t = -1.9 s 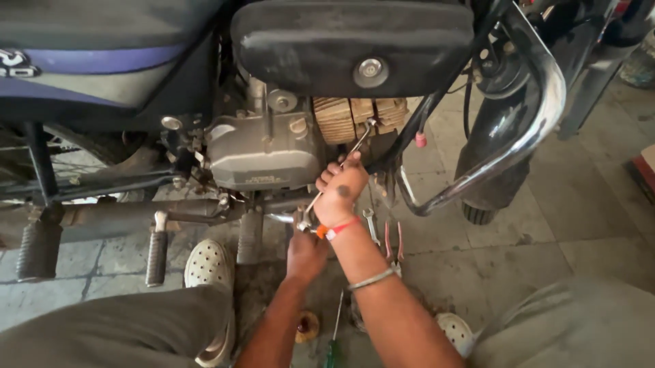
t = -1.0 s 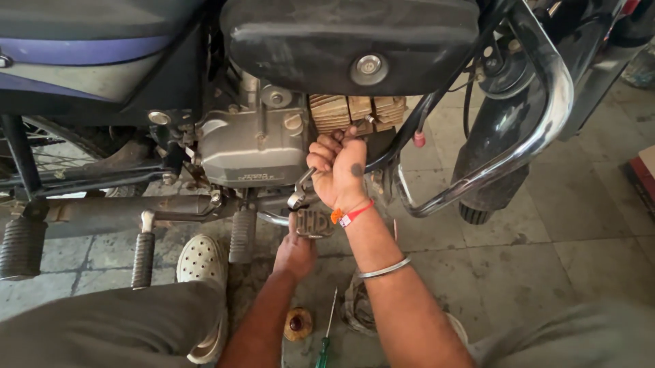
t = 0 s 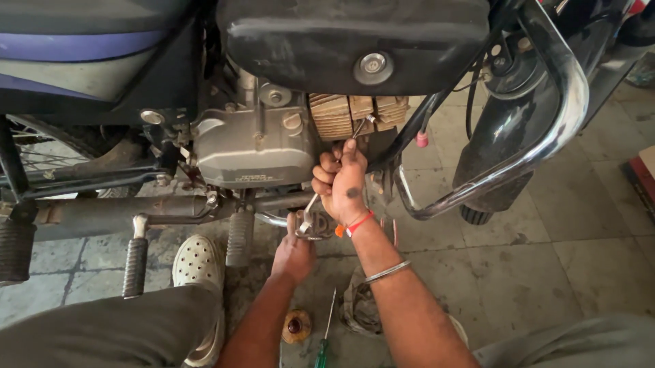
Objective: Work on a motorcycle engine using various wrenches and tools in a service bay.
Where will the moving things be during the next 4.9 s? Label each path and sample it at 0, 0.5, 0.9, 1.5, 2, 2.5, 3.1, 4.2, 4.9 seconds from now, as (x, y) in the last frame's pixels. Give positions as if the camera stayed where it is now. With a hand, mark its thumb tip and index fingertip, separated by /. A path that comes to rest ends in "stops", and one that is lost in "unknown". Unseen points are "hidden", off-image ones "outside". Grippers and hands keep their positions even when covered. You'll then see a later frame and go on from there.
long silver ring spanner: (336, 171) (335, 170) (333, 169) (334, 167) (322, 163) (308, 157) (319, 157) (333, 159) (347, 174)
left hand: (309, 242)/(305, 213) (309, 243)/(304, 221) (308, 242)/(304, 218) (308, 237)/(290, 218) (319, 248)/(312, 234) (330, 250)/(324, 232) (291, 245)/(288, 225) (310, 241)/(305, 218) (312, 243)/(307, 210)
right hand: (356, 136)/(339, 156) (355, 137)/(337, 155) (354, 138)/(337, 155) (351, 145)/(338, 153) (333, 146)/(336, 149) (338, 144)/(323, 145) (340, 136)/(328, 146) (352, 131)/(333, 149) (356, 154)/(341, 177)

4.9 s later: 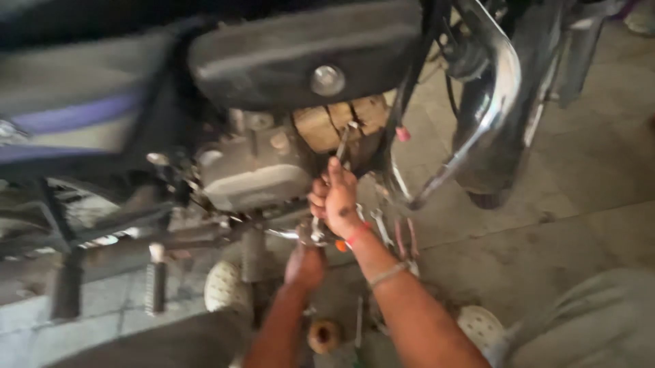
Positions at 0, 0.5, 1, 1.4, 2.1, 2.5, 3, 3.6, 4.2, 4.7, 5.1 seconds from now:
long silver ring spanner: (333, 178) (319, 183) (317, 172) (326, 179) (314, 164) (318, 173) (321, 177) (318, 177) stops
left hand: (321, 251)/(312, 221) (330, 257)/(311, 228) (319, 254)/(305, 227) (320, 253)/(312, 235) (320, 254)/(309, 228) (317, 256)/(308, 226) (317, 255)/(310, 234) (302, 265)/(295, 247) (252, 251)/(278, 243) (326, 235)/(317, 204) (324, 250)/(336, 206)
right hand: (337, 158)/(329, 182) (338, 155)/(322, 168) (329, 141)/(318, 159) (336, 149)/(323, 170) (333, 138)/(321, 151) (328, 143)/(318, 159) (332, 145)/(317, 165) (335, 150)/(319, 158) (335, 142)/(326, 148) stops

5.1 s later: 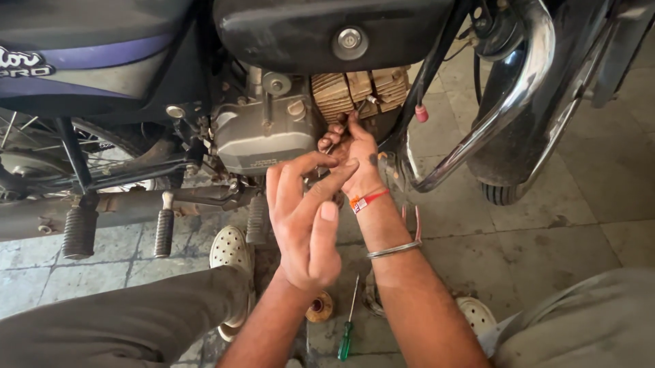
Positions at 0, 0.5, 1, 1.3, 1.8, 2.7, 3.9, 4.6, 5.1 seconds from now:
long silver ring spanner: (331, 149) (332, 146) (339, 146) (328, 115) (332, 113) (341, 142) (332, 124) (331, 130) (342, 148)
left hand: (332, 201)/(349, 162) (317, 197)/(355, 172) (332, 190)/(329, 155) (328, 148)/(325, 126) (361, 119)/(353, 98) (352, 148)/(350, 124) (349, 117)/(340, 112) (360, 126)/(345, 117) (358, 154)/(348, 128)
right hand: (355, 110)/(343, 117) (353, 112)/(343, 117) (360, 110)/(354, 122) (360, 93)/(353, 102) (360, 102)/(341, 89) (368, 108)/(346, 111) (365, 106)/(332, 105) (356, 112)/(339, 107) (362, 114)/(344, 127)

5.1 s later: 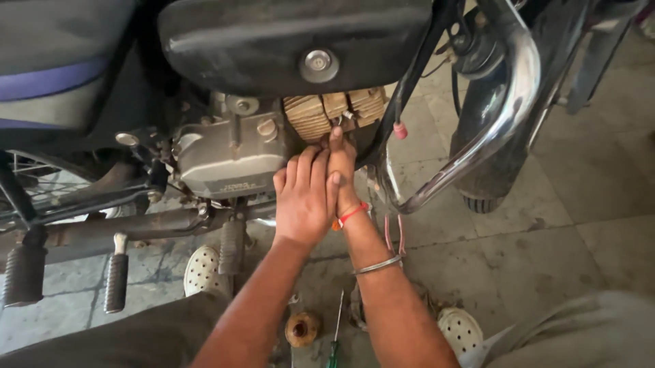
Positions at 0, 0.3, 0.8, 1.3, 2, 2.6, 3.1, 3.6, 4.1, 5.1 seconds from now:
long silver ring spanner: (320, 166) (312, 158) (303, 129) (307, 147) (309, 159) (303, 147) (315, 160) (316, 165) (297, 131) (303, 137)
left hand: (337, 175)/(326, 148) (335, 169)/(323, 145) (346, 143)/(330, 118) (343, 157)/(329, 127) (335, 171)/(323, 141) (341, 158)/(325, 135) (348, 171)/(331, 130) (343, 173)/(325, 143) (344, 140)/(321, 125) (341, 157)/(323, 134)
right hand: (340, 127)/(322, 140) (346, 126)/(325, 126) (329, 114)/(312, 106) (332, 125)/(310, 129) (339, 129)/(313, 135) (325, 130)/(310, 128) (326, 125)/(312, 125) (336, 132)/(316, 140) (342, 112)/(325, 112) (342, 120)/(318, 110)

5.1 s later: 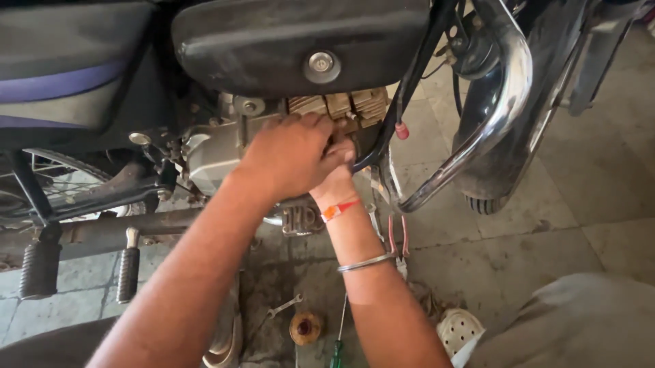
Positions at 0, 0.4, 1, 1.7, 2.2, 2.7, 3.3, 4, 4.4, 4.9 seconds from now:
long silver ring spanner: (305, 138) (311, 148) (319, 165) (307, 133) (317, 155) (322, 162) (308, 138) (328, 163) (320, 160) (306, 135)
left hand: (342, 157)/(325, 135) (343, 150)/(325, 132) (337, 173)/(329, 148) (344, 135)/(322, 130) (347, 161)/(324, 148) (355, 178)/(326, 140) (353, 150)/(321, 127) (359, 179)/(330, 139) (348, 169)/(324, 137) (354, 147)/(327, 130)
right hand: (344, 122)/(320, 112) (343, 118)/(316, 126) (343, 135)/(328, 134) (329, 128)/(305, 117) (348, 125)/(326, 145) (350, 127)/(328, 137) (341, 118)/(322, 109) (346, 127)/(324, 136) (348, 139)/(327, 139) (342, 126)/(323, 125)

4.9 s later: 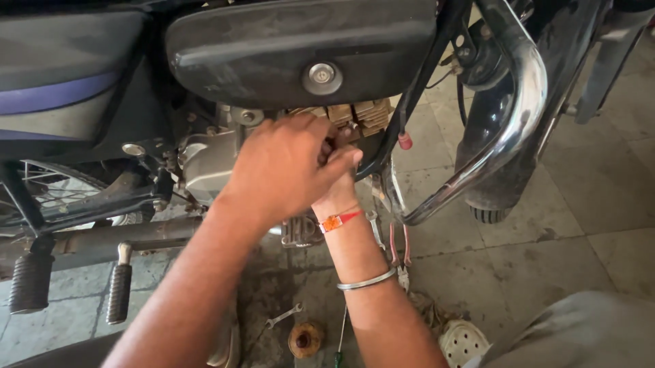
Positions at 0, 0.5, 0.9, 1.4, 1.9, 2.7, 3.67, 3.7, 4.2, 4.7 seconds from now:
long silver ring spanner: (306, 146) (313, 160) (325, 175) (307, 150) (313, 158) (315, 174) (321, 175) (321, 178) (305, 169) (307, 148)
left hand: (356, 160)/(327, 142) (353, 173)/(327, 145) (348, 189)/(327, 156) (347, 151)/(317, 146) (345, 164)/(324, 150) (334, 177)/(319, 152) (345, 183)/(322, 165) (346, 186)/(323, 163) (318, 163)/(310, 156) (354, 152)/(320, 144)
right hand: (343, 136)/(323, 135) (346, 130)/(315, 138) (346, 137)/(323, 154) (349, 130)/(318, 128) (345, 129)/(316, 129) (353, 136)/(324, 149) (346, 136)/(323, 142) (346, 136)/(321, 146) (350, 140)/(323, 152) (350, 126)/(328, 137)

